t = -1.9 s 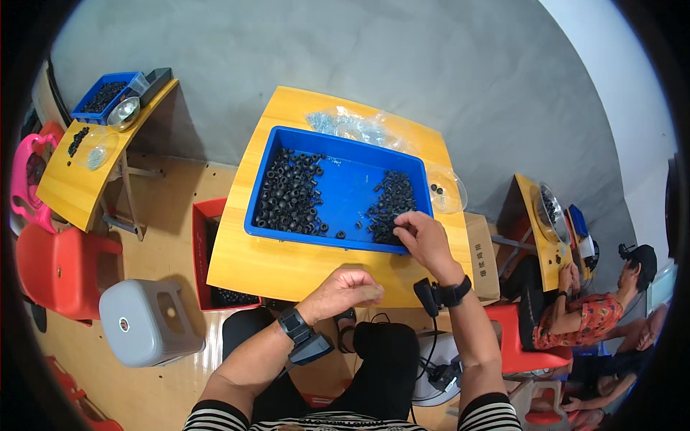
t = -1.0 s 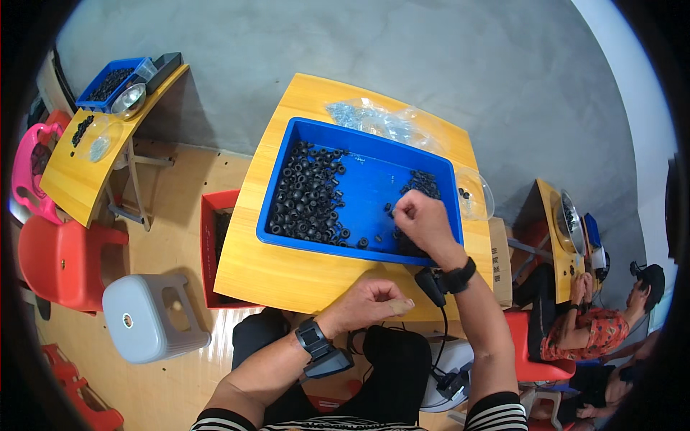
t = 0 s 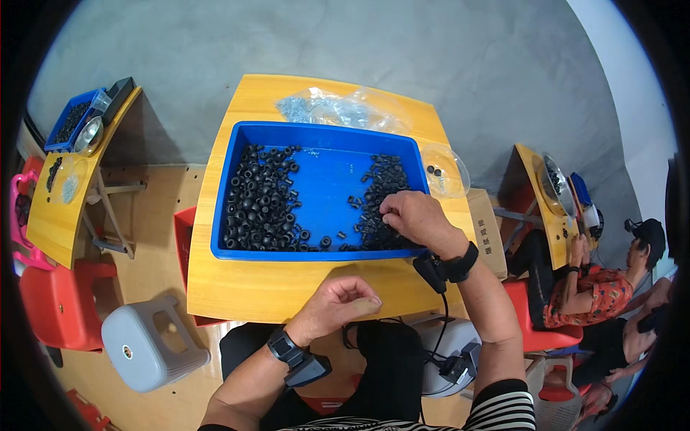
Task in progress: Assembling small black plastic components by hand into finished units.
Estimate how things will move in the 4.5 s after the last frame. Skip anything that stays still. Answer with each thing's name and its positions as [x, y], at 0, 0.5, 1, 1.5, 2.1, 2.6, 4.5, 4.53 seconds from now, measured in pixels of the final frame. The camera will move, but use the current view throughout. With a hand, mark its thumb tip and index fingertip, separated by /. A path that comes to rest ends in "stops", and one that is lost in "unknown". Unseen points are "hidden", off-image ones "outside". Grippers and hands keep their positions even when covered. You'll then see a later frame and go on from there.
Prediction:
black round plastic cap: hidden hidden hidden hidden [308, 209] [335, 260] [346, 274] [346, 274]
left hand: [376, 302]/[376, 301] [377, 302]/[378, 300] [379, 303]/[380, 302] [372, 291]/[372, 295] [342, 273]/[346, 272] [327, 267]/[335, 250] [349, 286]/[340, 268] [349, 286]/[340, 269]
right hand: [390, 217]/[387, 209] [363, 210]/[362, 202] [361, 215]/[358, 207] [305, 221]/[299, 210] [316, 215]/[312, 203] [344, 267]/[342, 255] [355, 275]/[349, 265] [355, 274]/[349, 265]

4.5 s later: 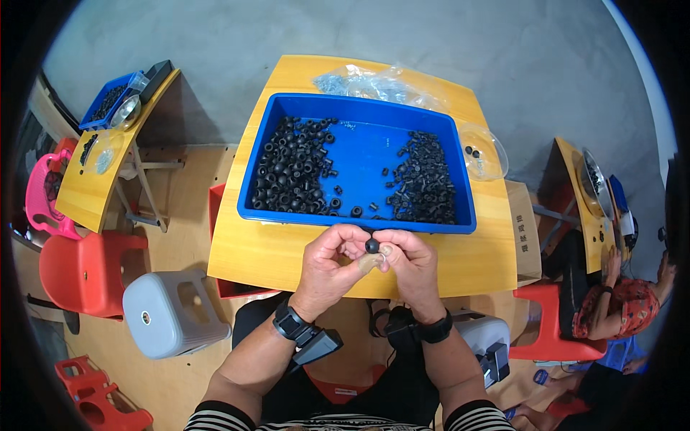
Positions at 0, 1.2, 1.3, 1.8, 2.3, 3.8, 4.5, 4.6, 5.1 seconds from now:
left hand: [374, 259]/[366, 239] [360, 250]/[371, 243] [364, 251]/[373, 242] [367, 257]/[366, 238] [369, 259]/[368, 242] [363, 255]/[365, 243] [363, 256]/[364, 240] [364, 256]/[363, 237] [371, 263]/[364, 243]
right hand: [382, 247]/[376, 237] [378, 254]/[380, 243] [379, 255]/[381, 243] [379, 255]/[382, 246] [376, 256]/[380, 240] [409, 238]/[411, 236] [382, 250]/[387, 240] stops

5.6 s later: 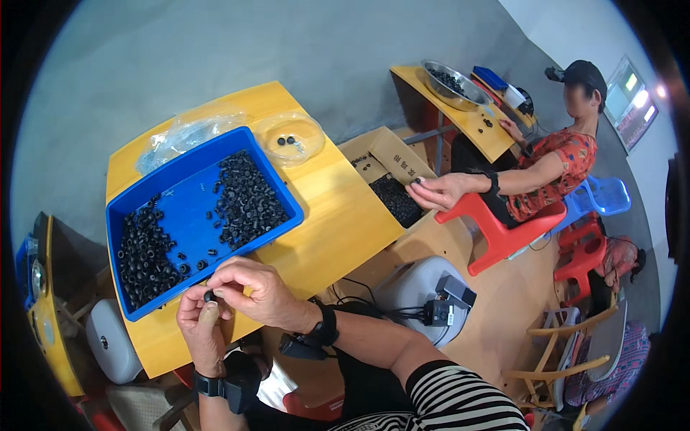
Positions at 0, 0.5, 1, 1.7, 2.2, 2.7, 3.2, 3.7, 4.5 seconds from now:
black round plastic cap: [209, 296] [233, 288] [240, 285] [235, 281] [235, 282] [227, 285] [239, 279] [245, 277] [249, 276]
tiny metal spring: [229, 281] [237, 272] [249, 264] hidden hidden hidden [248, 281] [253, 274] [256, 282]
left hand: [214, 301]/[210, 295] [236, 292]/[234, 283] [244, 290]/[237, 277] [234, 288]/[236, 273] [234, 287]/[234, 278] [229, 292]/[225, 283] [241, 289]/[235, 279] [249, 289]/[240, 275] [248, 287]/[242, 278]
right hand: [222, 287]/[216, 283] [249, 271]/[245, 265] [260, 264]/[257, 259] [259, 267]/[257, 261] [260, 266]/[258, 261] [252, 275]/[249, 269] [260, 281]/[256, 276] [263, 276]/[258, 270] [261, 282]/[256, 276]

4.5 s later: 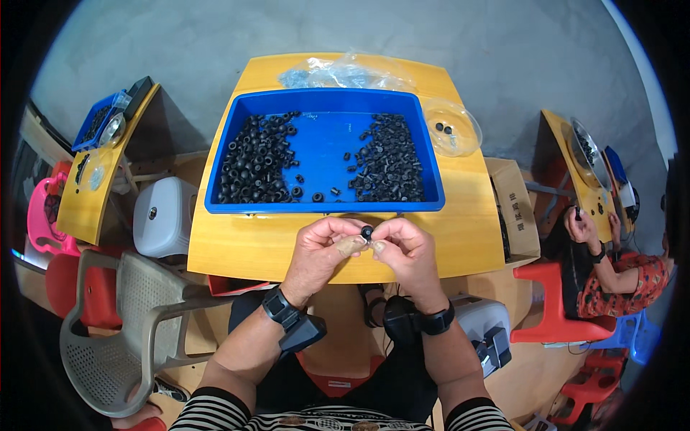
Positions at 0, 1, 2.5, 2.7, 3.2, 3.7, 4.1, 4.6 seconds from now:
black round plastic cap: [367, 232] [364, 235] [357, 230] [357, 229] [353, 228] [341, 230] [321, 229] [337, 231]
left hand: [358, 242]/[359, 230] [362, 248]/[361, 225] [359, 242]/[355, 223] [360, 242]/[357, 222] [356, 241]/[353, 222] [343, 241]/[338, 222] [326, 242]/[321, 221] [338, 240]/[336, 224]
right hand: [374, 243]/[374, 236] [375, 241]/[380, 234] [371, 239]/[368, 227] [372, 240]/[369, 225] [380, 219]/[377, 206] [368, 183]/[362, 178] [362, 188]/[357, 182] [353, 184]/[350, 178]

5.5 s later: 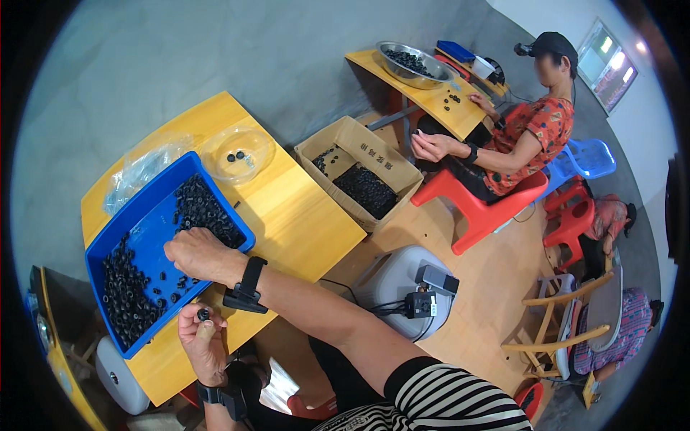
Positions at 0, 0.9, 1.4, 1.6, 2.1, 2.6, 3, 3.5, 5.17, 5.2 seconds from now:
black round plastic cap: [203, 315] [205, 314] [207, 313] [207, 313] [211, 309] [211, 311] [210, 317] [235, 358] [241, 391] [240, 391]
small black plastic insert: hidden [174, 253] [174, 248] [172, 250] [183, 227] [188, 248] [216, 314] [243, 360] [252, 382] [251, 382]
left hand: [210, 320]/[201, 312] [211, 320]/[202, 309] [215, 318]/[205, 308] [215, 320]/[204, 309] [216, 316]/[204, 304] [218, 318]/[208, 306] [220, 327]/[207, 313] [247, 369]/[228, 351] [253, 400]/[234, 384] [253, 401]/[234, 384]
right hand: [179, 261]/[178, 258] [179, 253]/[175, 250] [178, 250]/[173, 243] [180, 251]/[173, 243] [184, 234]/[179, 221] [194, 257]/[186, 244] [226, 315]/[210, 308] [256, 361]/[236, 355] [262, 388]/[242, 376] [262, 388]/[241, 377]

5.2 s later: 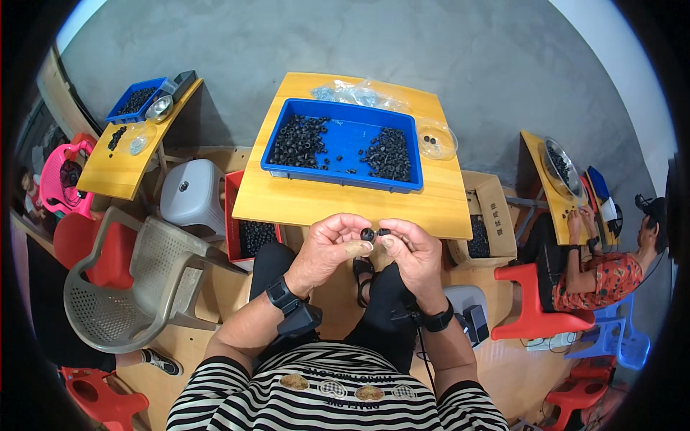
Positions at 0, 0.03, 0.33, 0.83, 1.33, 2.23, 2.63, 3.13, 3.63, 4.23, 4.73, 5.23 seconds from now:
black round plastic cap: [367, 234] [366, 234] [362, 236] [357, 234] [351, 233] [353, 236] [340, 225] [324, 219] [337, 213] [337, 212] [336, 209] [327, 208]
small black plastic insert: [384, 232] [384, 231] [382, 232] [380, 233] [372, 230] [375, 234] [376, 229] [365, 225] [365, 215] [358, 211] [365, 209] [375, 167]
left hand: [366, 245]/[368, 226] [366, 245]/[368, 227] [361, 247]/[363, 228] [356, 244]/[359, 227] [349, 243]/[352, 227] [350, 245]/[354, 229] [339, 234]/[342, 221] [323, 230]/[323, 213] [337, 223]/[338, 206] [335, 223]/[338, 205] [336, 220]/[336, 204] [327, 216]/[327, 203]
right hand: [384, 241]/[383, 224] [384, 241]/[383, 224] [382, 241]/[383, 224] [380, 241]/[379, 226] [373, 238]/[370, 225] [378, 241]/[380, 233] [378, 234]/[378, 223] [368, 229]/[368, 220] [366, 222]/[366, 212] [359, 218]/[358, 206] [365, 214]/[367, 204] [379, 170]/[381, 164]

